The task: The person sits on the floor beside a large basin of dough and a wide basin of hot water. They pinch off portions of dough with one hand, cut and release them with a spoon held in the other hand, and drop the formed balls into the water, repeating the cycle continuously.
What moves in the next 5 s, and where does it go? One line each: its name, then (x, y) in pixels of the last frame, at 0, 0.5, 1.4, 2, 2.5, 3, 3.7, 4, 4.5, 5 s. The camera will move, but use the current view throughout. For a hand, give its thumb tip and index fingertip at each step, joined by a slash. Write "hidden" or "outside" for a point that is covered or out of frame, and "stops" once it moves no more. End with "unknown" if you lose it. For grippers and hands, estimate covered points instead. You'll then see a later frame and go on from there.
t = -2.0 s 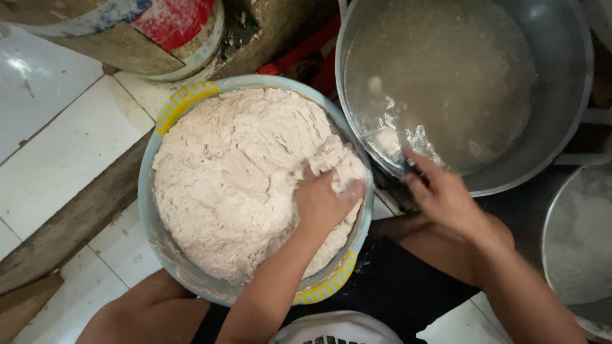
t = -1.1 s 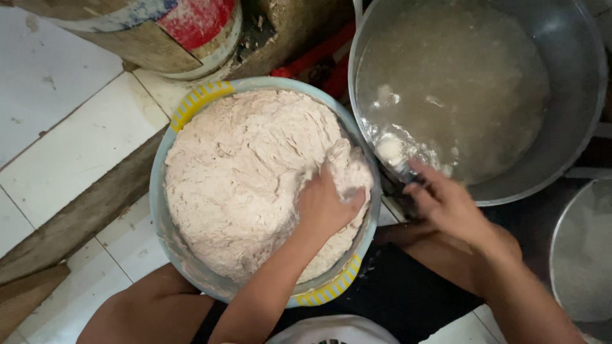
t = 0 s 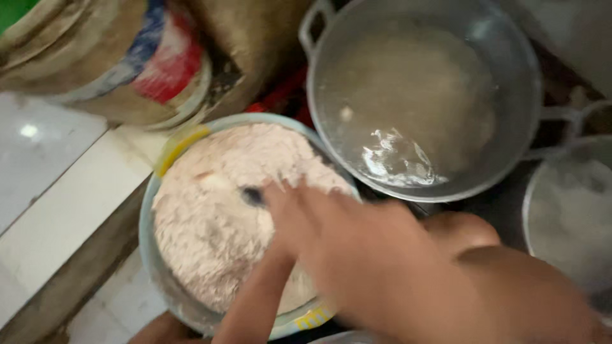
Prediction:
white scoop spoon with black handle: (249, 195) (418, 163) (396, 167) (350, 215) (389, 166) (355, 214) (364, 210) (365, 205) (371, 196) (374, 168)
mass of pale dough: (244, 215) (249, 204) (253, 200) (248, 212) stops
left hand: (338, 197)/(302, 172) (322, 202)/(291, 180) (316, 200)/(295, 180) (334, 203)/(325, 200) (344, 200)/(320, 195) (340, 204)/(329, 202) (343, 204)/(330, 199) (345, 204)/(332, 199) (342, 203)/(324, 195) (357, 210)/(342, 200)
right hand: (324, 248)/(292, 179) (427, 182)/(424, 171) (400, 188)/(407, 164) (361, 225)/(351, 204) (397, 178)/(392, 158) (367, 227)/(353, 207) (377, 223)/(368, 199) (381, 216)/(367, 197) (385, 211)/(378, 192) (383, 184)/(373, 163)

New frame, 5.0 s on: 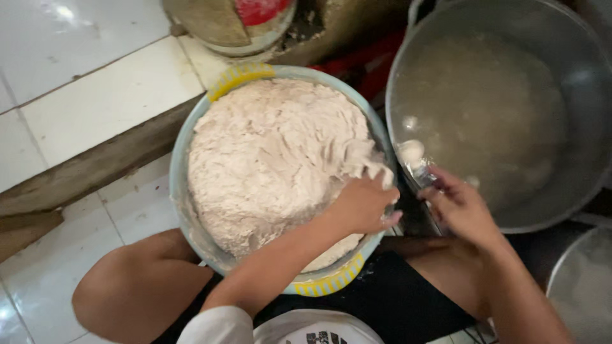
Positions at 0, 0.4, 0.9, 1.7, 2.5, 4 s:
white scoop spoon with black handle: (424, 175) (445, 158) (398, 200) (400, 197) (412, 191) (406, 194)
left hand: (392, 210)/(379, 194) (375, 166)/(359, 169) (381, 184)/(372, 175) (383, 185)/(369, 179) (383, 183)/(367, 178) (382, 182)/(370, 164)
right hand: (428, 194)/(424, 170) (448, 174)/(455, 157) (406, 212)/(401, 194) (412, 213)/(406, 193) (424, 204)/(417, 187) (417, 211)/(411, 193)

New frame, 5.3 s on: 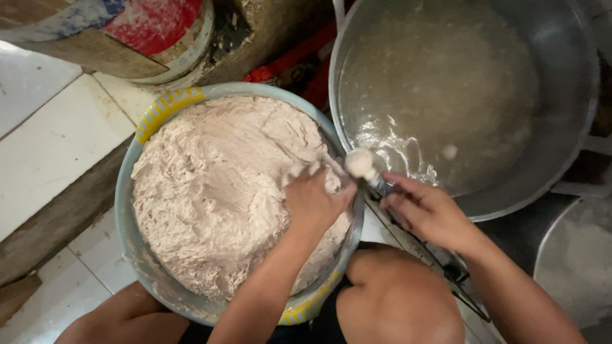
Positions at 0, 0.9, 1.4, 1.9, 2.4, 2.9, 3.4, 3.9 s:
white scoop spoon with black handle: (380, 184) (372, 188) (391, 133) (362, 195) (399, 151) (379, 170) (397, 148) outside
left hand: (355, 186)/(328, 174) (344, 188)/(315, 158) (346, 169)/(330, 165) (346, 176)/(341, 170) (349, 176)/(332, 171) (307, 165)/(302, 158) (320, 105)/(275, 93) (360, 204)/(325, 178)
right hand: (394, 202)/(383, 180) (389, 197)/(375, 182) (395, 152)/(397, 133) (378, 211)/(366, 189) (404, 167)/(401, 149) (393, 189)/(383, 161) (402, 172)/(399, 138) outside/(202, 307)

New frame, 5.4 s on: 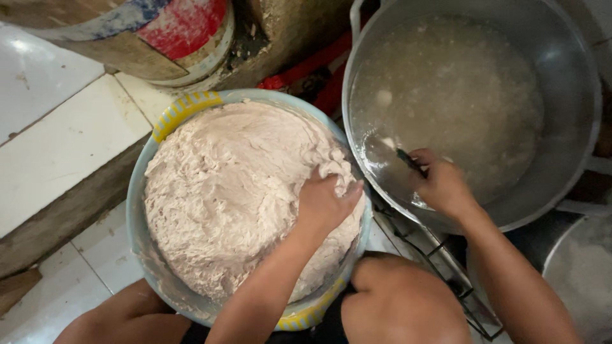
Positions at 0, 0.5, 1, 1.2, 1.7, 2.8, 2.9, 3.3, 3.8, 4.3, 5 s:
white scoop spoon with black handle: (405, 158) (370, 202) (410, 155) (379, 192) (388, 169) (375, 203) (383, 189) (400, 178) (384, 184) (435, 154) (400, 186)
left hand: (360, 184)/(343, 174) (352, 186)/(347, 179) (362, 187)/(345, 179) (355, 185)/(343, 174) (357, 184)/(335, 158) (356, 191)/(348, 181) (360, 188)/(346, 177) (358, 181)/(347, 169) (324, 172)/(315, 178) (196, 89)/(188, 123) (347, 177)/(336, 166)
right hand: (413, 171)/(413, 152) (383, 217)/(374, 196) (415, 178)/(415, 157) (399, 208)/(391, 185) (394, 185)/(388, 165) (389, 217)/(375, 200) (396, 207)/(385, 187) (407, 194)/(404, 174) (397, 199)/(386, 177) (437, 169)/(442, 148) (414, 201)/(408, 184)

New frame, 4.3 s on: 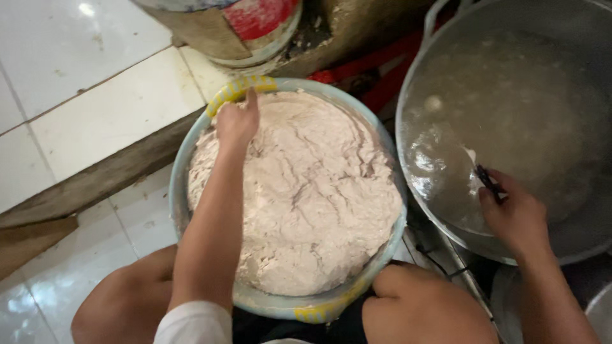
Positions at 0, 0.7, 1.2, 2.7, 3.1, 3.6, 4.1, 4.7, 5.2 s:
white scoop spoon with black handle: (483, 175) (442, 201) (407, 215) (415, 214) (430, 189) (458, 151) (414, 211) (438, 190) (431, 190)
left hand: (257, 73)/(241, 105) (389, 182)/(378, 170) (395, 191)/(387, 185) (393, 196)/(385, 180) (391, 192)/(374, 166) (402, 189)/(385, 178) (398, 188)/(393, 180) (399, 190)/(391, 176) (400, 200)/(378, 189)
right hand: (483, 191)/(491, 170) (455, 219)/(450, 200) (422, 229)/(414, 205) (432, 231)/(426, 207) (438, 204)/(432, 183) (458, 168)/(467, 151) (426, 226)/(421, 205) (447, 207)/(448, 185) (439, 209)/(436, 182)

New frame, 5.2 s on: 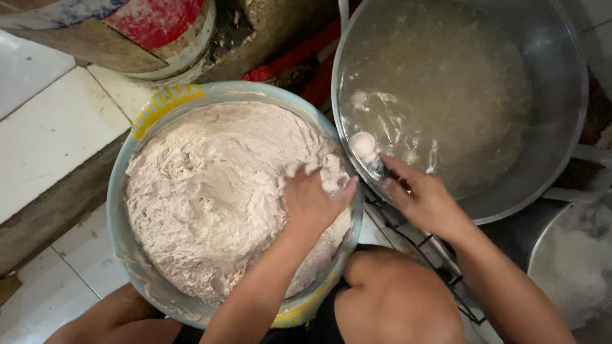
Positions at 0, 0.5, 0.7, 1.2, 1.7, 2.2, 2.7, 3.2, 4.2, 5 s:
white scoop spoon with black handle: (380, 168) (368, 190) (359, 199) (393, 145) (364, 197) (387, 151) (399, 153) (409, 155) (403, 182) (376, 201)
right hand: (389, 186)/(383, 160) (382, 203)/(376, 177) (373, 215)/(365, 189) (398, 164)/(396, 140) (378, 209)/(368, 186) (380, 186)/(379, 142) outside/(238, 308) (411, 174)/(413, 149) (410, 200)/(406, 180) (394, 210)/(381, 196)

